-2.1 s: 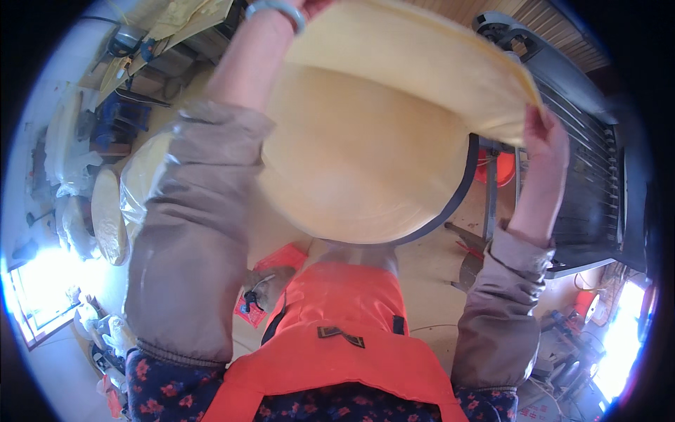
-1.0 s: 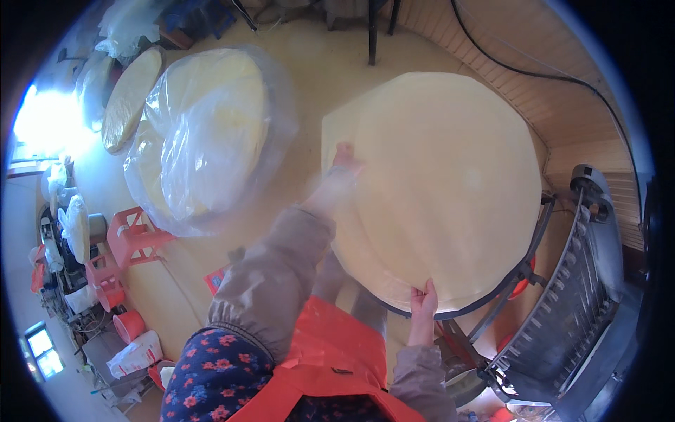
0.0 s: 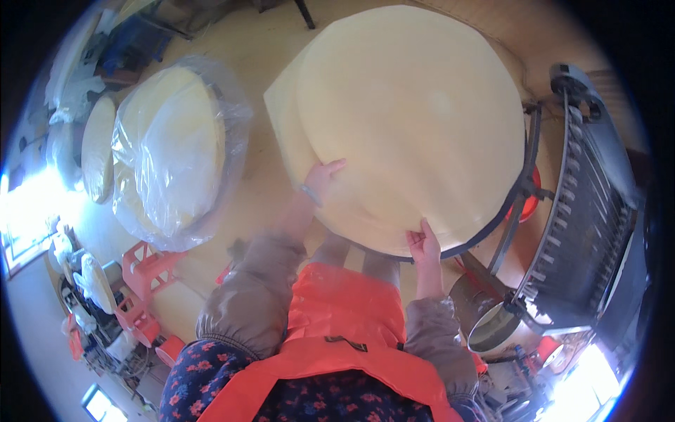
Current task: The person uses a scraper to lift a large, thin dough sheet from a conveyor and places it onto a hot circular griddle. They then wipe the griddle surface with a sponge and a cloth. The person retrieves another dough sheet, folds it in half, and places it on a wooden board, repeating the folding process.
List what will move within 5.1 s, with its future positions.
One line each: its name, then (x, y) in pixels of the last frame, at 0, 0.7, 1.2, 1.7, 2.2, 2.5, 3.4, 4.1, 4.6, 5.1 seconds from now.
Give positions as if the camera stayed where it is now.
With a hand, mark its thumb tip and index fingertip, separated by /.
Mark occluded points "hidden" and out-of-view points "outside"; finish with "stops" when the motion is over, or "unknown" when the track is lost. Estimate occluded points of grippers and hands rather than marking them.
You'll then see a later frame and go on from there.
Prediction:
large round tan dough sheets: (409, 124) (443, 118) (445, 122) (463, 105) (542, 87) (417, 124) (405, 126) (408, 127) (413, 127) (413, 129)
left hand: (342, 161)/(345, 159) (377, 127)/(372, 118) (361, 123)/(359, 112) (359, 52)/(365, 52) outside (275, 135)/(278, 126) (275, 141)/(281, 136) (283, 151)/(290, 150) (294, 166)/(296, 163) (293, 166)/(296, 165)
right hand: (425, 220)/(419, 221) (456, 232)/(426, 206) (485, 217)/(476, 202) (521, 176)/(519, 173) (624, 188)/(626, 174) (454, 219)/(463, 211) (399, 215)/(410, 213) (401, 222)/(408, 223) (427, 229)/(431, 229) (439, 210)/(434, 212)

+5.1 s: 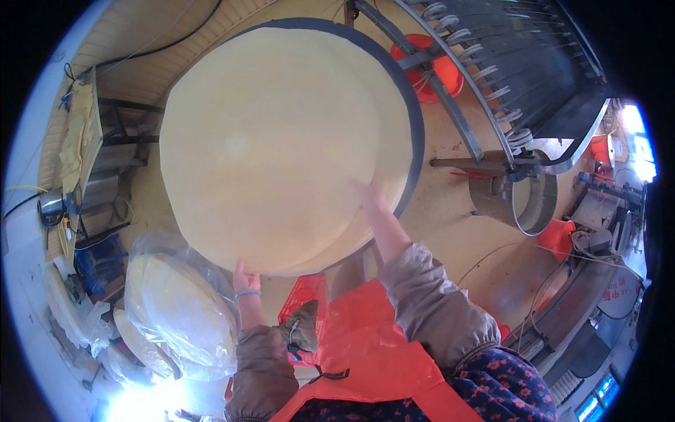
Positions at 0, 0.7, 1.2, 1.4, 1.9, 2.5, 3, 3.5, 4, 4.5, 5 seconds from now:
large round tan dough sheets: (271, 150) (255, 156) (184, 122) (123, 93) (94, 177) (268, 162) (276, 158) (277, 159) (270, 169) (247, 200) (259, 192)
left hand: (238, 259)/(242, 254) (263, 257)/(266, 248) (121, 210)/(125, 204) (42, 186)/(44, 181) (60, 306)/(57, 286) (263, 277)/(259, 270) (281, 274)/(278, 266) (286, 275)/(285, 268) (297, 272)/(297, 264) (362, 270)/(378, 246) (324, 234)/(318, 224)
right hand: (350, 180)/(354, 183) (366, 143)/(363, 143) outside unknown

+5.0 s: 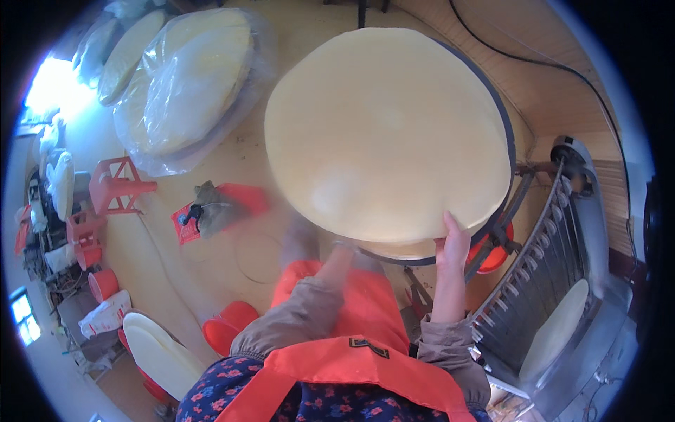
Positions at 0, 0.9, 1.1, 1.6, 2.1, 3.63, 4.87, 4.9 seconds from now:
large round tan dough sheets: (386, 137) (388, 133) (382, 106) (402, 60) outside (387, 154) hidden hidden
left hand: (356, 205)/(357, 195) (302, 184)/(295, 175) (286, 147)/(282, 144) (287, 35)/(278, 40) unknown
right hand: (447, 213)/(447, 206) (490, 181)/(492, 169) (509, 121)/(506, 115) (522, 68)/(516, 66) unknown

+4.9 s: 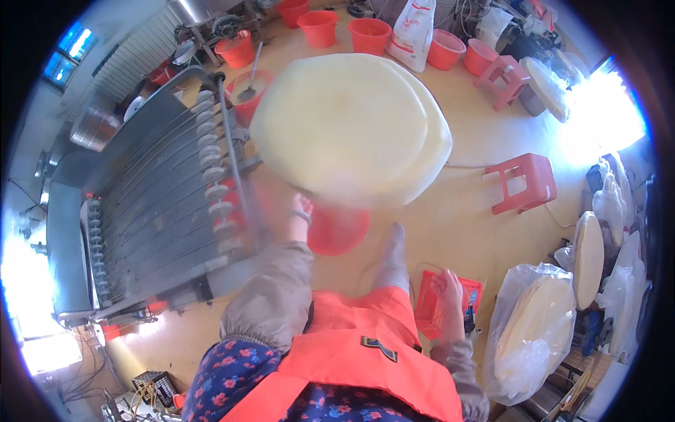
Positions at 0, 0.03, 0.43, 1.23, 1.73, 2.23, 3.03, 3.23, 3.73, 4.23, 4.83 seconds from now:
large round pale yellow dough sheets: (343, 127) (343, 127) (343, 127) (357, 119) (361, 130) (359, 129) (358, 131) stops
left hand: (298, 195)/(302, 198) (295, 191)/(300, 194) (287, 190)/(286, 195) (323, 189)/(323, 186) (347, 209)/(345, 207) (341, 205)/(339, 204) (337, 209)/(336, 210) (336, 205)/(338, 210) (341, 196)/(337, 195) (336, 193)/(327, 196) (329, 197)/(325, 200)
right hand: (445, 278)/(442, 277) (446, 262)/(443, 261) (417, 167)/(415, 169) (425, 166)/(424, 168) (442, 180)/(443, 181) (441, 177)/(440, 179) (443, 175)/(442, 175) (446, 171)/(446, 169) (450, 164)/(449, 161) (449, 165)/(447, 165) (451, 175)/(452, 175)

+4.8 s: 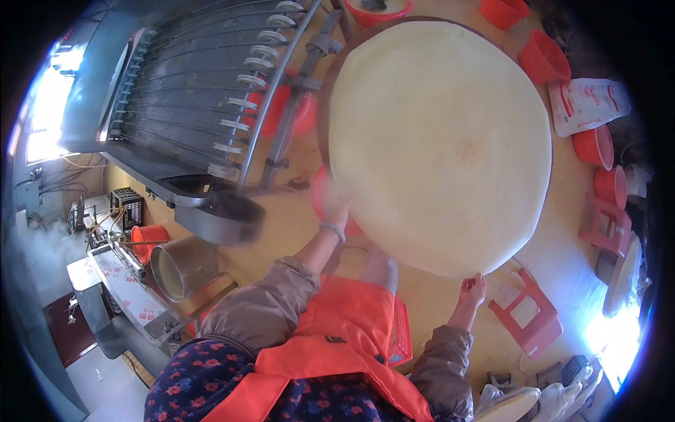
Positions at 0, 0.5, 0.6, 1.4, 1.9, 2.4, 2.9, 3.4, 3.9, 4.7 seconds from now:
large round pale yellow dough sheets: (440, 148) (439, 149) (439, 149) (440, 148) (440, 148) (437, 149) (430, 150) (427, 152) (429, 149) (445, 134)
left hand: (350, 192)/(346, 190) (349, 190)/(346, 187) (348, 189)/(347, 186) (348, 191)/(349, 190) (347, 188)/(345, 185) (352, 187)/(348, 183) (362, 185)/(354, 175) (359, 185)/(354, 174) (354, 183)/(346, 163) (394, 155)/(378, 131)
right hand: (480, 274)/(480, 274) (474, 274)/(474, 273) (470, 275)/(470, 274) (462, 273)/(463, 272) (449, 270)/(443, 267) (424, 264)/(412, 255) (413, 257)/(403, 247) (419, 254)/(416, 248) (447, 267)/(447, 262) (489, 279)/(490, 270)

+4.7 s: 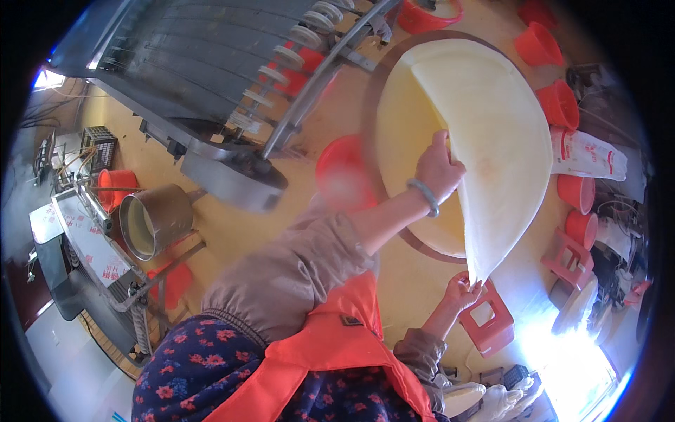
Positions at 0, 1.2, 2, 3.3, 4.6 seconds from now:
large round pale yellow dough sheets: (485, 156) (467, 160) (481, 171) (486, 169) (469, 157)
left hand: (455, 165)/(443, 138) (375, 171)/(374, 152) (372, 167)/(373, 160) (374, 157)/(373, 152) (369, 158)/(366, 155)
right hand: (481, 282)/(481, 274) (478, 273)/(476, 263) (506, 274)/(509, 267) (528, 254)/(530, 249) (514, 251)/(516, 244)

